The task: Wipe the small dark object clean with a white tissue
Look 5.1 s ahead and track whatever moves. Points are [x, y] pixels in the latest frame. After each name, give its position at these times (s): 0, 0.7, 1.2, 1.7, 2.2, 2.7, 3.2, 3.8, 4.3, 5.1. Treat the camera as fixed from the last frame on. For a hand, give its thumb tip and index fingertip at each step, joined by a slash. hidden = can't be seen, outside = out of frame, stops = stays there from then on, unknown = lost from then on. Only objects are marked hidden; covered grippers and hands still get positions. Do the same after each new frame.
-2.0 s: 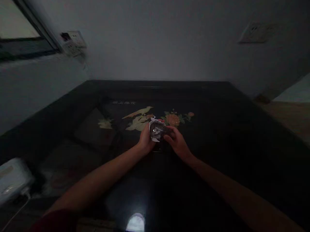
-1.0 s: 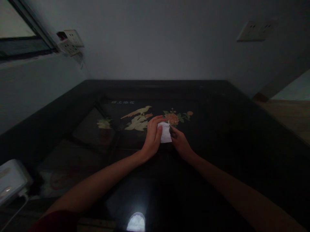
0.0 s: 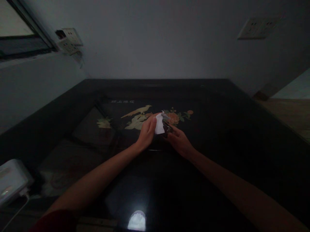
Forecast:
white tissue: [159, 124] [161, 126] [168, 133] [159, 123] [164, 130] [161, 130] [158, 121] [169, 137] [158, 122] [164, 130]
left hand: [156, 117]/[163, 115] [160, 123]/[166, 117] [166, 130]/[174, 121] [154, 117]/[162, 118] [160, 124]/[168, 121] [156, 123]/[166, 123] [154, 119]/[160, 121] [165, 130]/[173, 130] [155, 118]/[162, 122] [161, 123]/[168, 122]
right hand: [167, 134]/[163, 124] [169, 131]/[162, 128] [166, 135]/[164, 130] [167, 136]/[161, 126] [163, 138]/[162, 129] [166, 138]/[162, 131] [166, 138]/[162, 130] [163, 137]/[164, 132] [169, 136]/[163, 128] [163, 136]/[161, 129]

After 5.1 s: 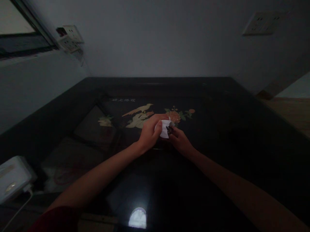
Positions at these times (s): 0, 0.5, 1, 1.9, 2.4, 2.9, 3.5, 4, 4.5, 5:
small dark glossy object: [170, 130] [168, 129] [163, 127] [173, 133] [163, 127] [163, 128] [173, 132] [164, 129] stops
white tissue: [165, 128] [162, 128] [157, 121] [168, 133] [158, 122] [158, 119] [167, 132] [157, 121] [160, 121] [169, 132]
left hand: [162, 121]/[169, 121] [158, 119]/[167, 121] [155, 116]/[160, 120] [165, 125]/[172, 127] [153, 116]/[160, 120] [154, 116]/[162, 119] [165, 124]/[173, 126] [155, 116]/[161, 118] [156, 116]/[163, 119] [165, 126]/[173, 124]

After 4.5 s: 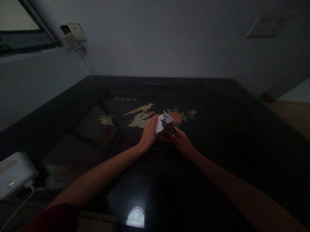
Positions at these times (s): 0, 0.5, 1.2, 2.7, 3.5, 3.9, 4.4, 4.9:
small dark glossy object: [167, 130] [166, 129] [165, 128] [165, 129] [161, 127] [163, 127] [171, 129] [174, 132]
white tissue: [162, 122] [171, 133] hidden hidden [155, 122] [157, 120] [165, 128] [169, 130]
left hand: [158, 116]/[165, 119] [168, 127]/[175, 125] unknown
right hand: [169, 136]/[163, 128] [166, 135]/[164, 132] [168, 134]/[163, 126] [169, 134]/[164, 127] [167, 132]/[170, 129] [165, 133]/[162, 129] [166, 134]/[164, 124] [167, 134]/[164, 125]

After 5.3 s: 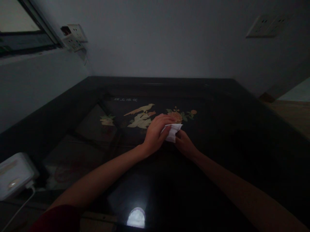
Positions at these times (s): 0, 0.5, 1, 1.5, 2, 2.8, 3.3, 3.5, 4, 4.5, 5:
small dark glossy object: [177, 134] [170, 128] [174, 136] [167, 130] [177, 134] [166, 131] [169, 131] [174, 133] [168, 131] [167, 131] [174, 133]
white tissue: [172, 131] [164, 124] [169, 131] [163, 119] [171, 134] [166, 129] [163, 126] [169, 132] [163, 125] [160, 123] [169, 134]
left hand: [170, 126]/[175, 125] [159, 116]/[167, 118] [166, 131]/[175, 124] [161, 114]/[167, 120] [169, 127]/[176, 123] unknown
right hand: [167, 135]/[164, 128] [172, 135]/[166, 126] [175, 134]/[164, 131] [173, 134]/[165, 126] [169, 135]/[166, 128] [170, 137]/[162, 128] [170, 138]/[163, 128] [169, 136]/[164, 129] [170, 136]/[164, 127] [169, 137]/[164, 128] [167, 135]/[166, 131]

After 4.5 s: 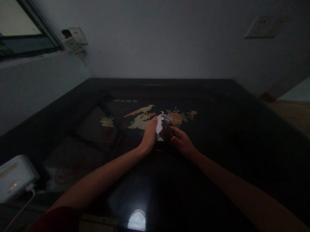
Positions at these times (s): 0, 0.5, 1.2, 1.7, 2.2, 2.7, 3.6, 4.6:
small dark glossy object: [167, 131] [174, 134] [166, 130] [175, 135] [167, 132] [173, 136] [166, 130] [167, 132]
white tissue: [160, 124] [169, 135] [160, 122] [170, 135] [160, 126] [169, 134] [161, 123] [162, 125]
left hand: [158, 117]/[165, 119] [166, 127]/[175, 127] [158, 117]/[165, 120] [168, 128]/[176, 126] [157, 116]/[167, 119] [167, 129]/[175, 125] [162, 117]/[168, 121] [159, 116]/[167, 120]

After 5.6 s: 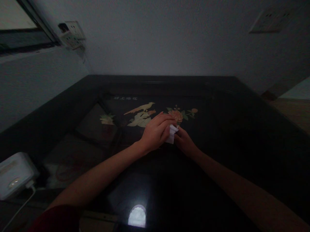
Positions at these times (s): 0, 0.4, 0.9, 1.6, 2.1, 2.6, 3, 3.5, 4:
small dark glossy object: [174, 132] [171, 131] [169, 128] [180, 127] [188, 126] [185, 128] [186, 128] [183, 121] [187, 129]
white tissue: [172, 133] [165, 125] [161, 121] [178, 129] [178, 127] [178, 126] [177, 127] [178, 134] [181, 126]
left hand: [170, 127]/[178, 125] [164, 115]/[171, 120] [160, 113]/[161, 117] [172, 136]/[181, 121] [168, 134]/[182, 123] [170, 134]/[182, 121] [172, 136]/[180, 122] [174, 141]/[185, 133] [173, 135]/[185, 123]
right hand: [169, 134]/[168, 130] [171, 135]/[165, 126] [177, 127]/[169, 123] unknown

